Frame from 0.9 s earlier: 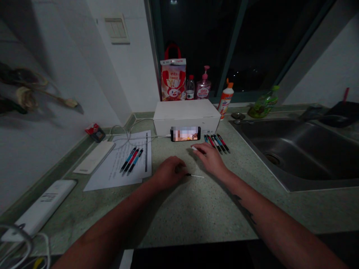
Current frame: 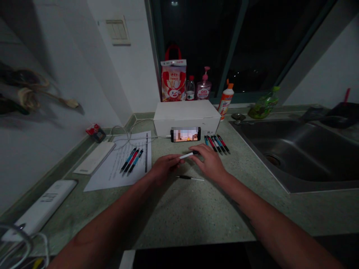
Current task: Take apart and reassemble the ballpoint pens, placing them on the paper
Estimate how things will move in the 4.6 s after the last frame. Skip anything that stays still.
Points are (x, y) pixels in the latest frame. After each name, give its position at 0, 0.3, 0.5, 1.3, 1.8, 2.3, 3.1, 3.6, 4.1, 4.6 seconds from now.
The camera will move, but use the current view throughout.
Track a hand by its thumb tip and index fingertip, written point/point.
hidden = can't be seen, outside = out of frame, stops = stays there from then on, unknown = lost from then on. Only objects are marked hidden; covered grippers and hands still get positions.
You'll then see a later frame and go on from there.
black pen grip and tip section: (184, 177) (184, 177) (184, 177) (184, 177) (184, 177) (179, 167) (172, 160) (173, 161) (172, 157) (184, 157)
thin white ink refill: (197, 179) (197, 179) (197, 179) (197, 179) (197, 179) (188, 165) (186, 160) (188, 164) (185, 167) (186, 167)
left hand: (182, 159)/(184, 158) (181, 158)/(183, 157) (178, 154)/(180, 154) (178, 164)/(181, 164) (180, 162)/(182, 161) (182, 168)/(183, 167) (175, 160)/(177, 159) (175, 161)/(176, 162) (176, 158)/(173, 156) (179, 160)/(180, 160)
right hand: (190, 155)/(187, 150) (190, 155)/(188, 152) (190, 157)/(189, 155) (192, 160)/(191, 159) (192, 159)/(191, 155) (188, 162)/(189, 163) (195, 159)/(193, 160) (197, 163)/(195, 164) (190, 163)/(188, 160) (190, 156)/(189, 160)

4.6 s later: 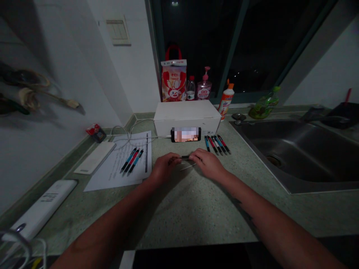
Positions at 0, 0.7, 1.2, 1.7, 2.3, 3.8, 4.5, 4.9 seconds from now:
black pen grip and tip section: (184, 158) (185, 159) (188, 160) (191, 165) (189, 172) (188, 159) stops
left hand: (179, 160)/(180, 160) (179, 159)/(181, 162) (180, 160)/(182, 161) (171, 160)/(174, 161) (170, 162)/(174, 162) (184, 161)/(182, 160) stops
right hand: (190, 157)/(190, 160) (187, 160)/(187, 158) (185, 163)/(184, 157) (187, 169)/(185, 166) (187, 175)/(186, 173) (187, 161)/(187, 160) (187, 160)/(187, 162) (186, 163)/(186, 159)

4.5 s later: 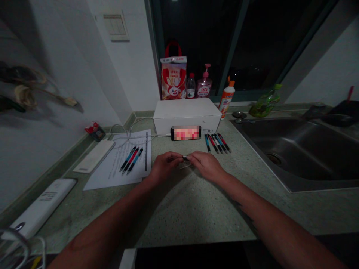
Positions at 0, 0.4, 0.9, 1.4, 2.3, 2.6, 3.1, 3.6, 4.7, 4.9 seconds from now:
black pen grip and tip section: (186, 158) (188, 159) (186, 161) (191, 175) stops
thin white ink refill: (186, 166) (186, 166) (186, 166) (186, 166) (186, 166) (187, 165) (187, 165) (187, 165) (183, 155) (181, 157)
left hand: (182, 160)/(182, 159) (182, 160)/(182, 161) (181, 161)/(182, 164) (178, 164)/(179, 164) (178, 164)/(180, 167) (179, 161)/(180, 162) (176, 160)/(177, 162) (179, 158)/(181, 157) (175, 155)/(179, 157) (179, 158)/(182, 155)
right hand: (187, 159)/(186, 162) (186, 162)/(185, 158) (187, 161)/(187, 163) (193, 164)/(193, 165) (191, 165)/(191, 166) (191, 158)/(189, 155) (193, 160)/(192, 160) (190, 160)/(189, 159) (194, 155)/(190, 153) (191, 159)/(186, 158)

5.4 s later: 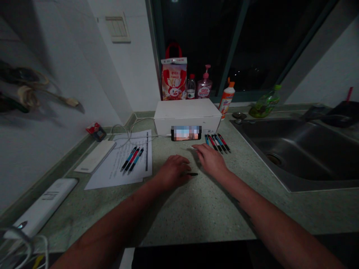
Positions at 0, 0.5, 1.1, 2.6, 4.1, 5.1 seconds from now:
white ballpoint pen (barrel with black clip): (196, 149) (194, 150) (189, 156) (191, 157) (191, 157) (193, 156)
black pen grip and tip section: (192, 174) (176, 151) (182, 157) (182, 156) (183, 157) (190, 167)
left hand: (190, 177)/(191, 172) (174, 153)/(177, 151) (179, 159)/(182, 158) (180, 156)/(179, 155) (179, 157)/(179, 158) (190, 174)/(188, 174)
right hand: (197, 151)/(192, 147) (200, 151)/(192, 149) (192, 158)/(185, 156) (189, 158)/(188, 159) (189, 158)/(187, 158) (193, 148)/(196, 143)

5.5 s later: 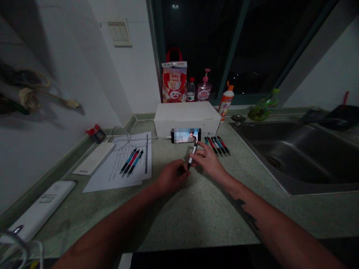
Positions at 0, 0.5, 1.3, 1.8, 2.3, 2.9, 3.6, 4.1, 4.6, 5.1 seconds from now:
white ballpoint pen (barrel with black clip): (192, 155) (208, 143) (212, 144) stops
black pen grip and tip section: (189, 166) hidden hidden hidden hidden (215, 153) stops
blue ballpoint pen (barrel with black clip): (136, 161) (136, 161) (136, 161) (144, 157) (151, 153) (186, 158) (189, 156) (188, 160) stops
black pen grip with ink refill: (131, 171) (131, 171) (131, 171) hidden hidden (175, 158) (177, 158) (179, 160) stops
left hand: (188, 173)/(186, 173) (184, 168)/(185, 163) (179, 163)/(181, 159) (140, 154)/(140, 154) (150, 156)/(149, 153) (177, 162)/(180, 159) (177, 157)/(178, 159) (179, 161)/(181, 159) stops
right hand: (189, 155)/(191, 144) (209, 148)/(208, 141) (214, 151)/(212, 149) (211, 149)/(211, 147) (205, 150)/(203, 150) (192, 155)/(193, 161) (192, 155)/(193, 153) (190, 159)/(191, 163) (189, 163)/(190, 166) (189, 161)/(191, 168)

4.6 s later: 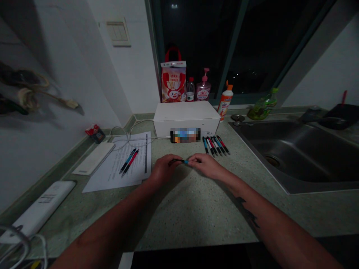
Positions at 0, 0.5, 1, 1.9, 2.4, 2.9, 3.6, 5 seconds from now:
blue ballpoint pen (barrel with black clip): (188, 161) (188, 162) (187, 161) (204, 146) (184, 158) (189, 153) (188, 158) (186, 160)
black pen grip with ink refill: (180, 161) (180, 160) (179, 160) (181, 162) (184, 176) (184, 176) (184, 176) (174, 160)
right hand: (188, 163)/(189, 166) (189, 160)/(191, 168) (188, 161)/(187, 165) (203, 145)/(200, 143) (189, 160)/(183, 157) (191, 155)/(187, 153) (193, 160)/(191, 159) (195, 158)/(193, 160)

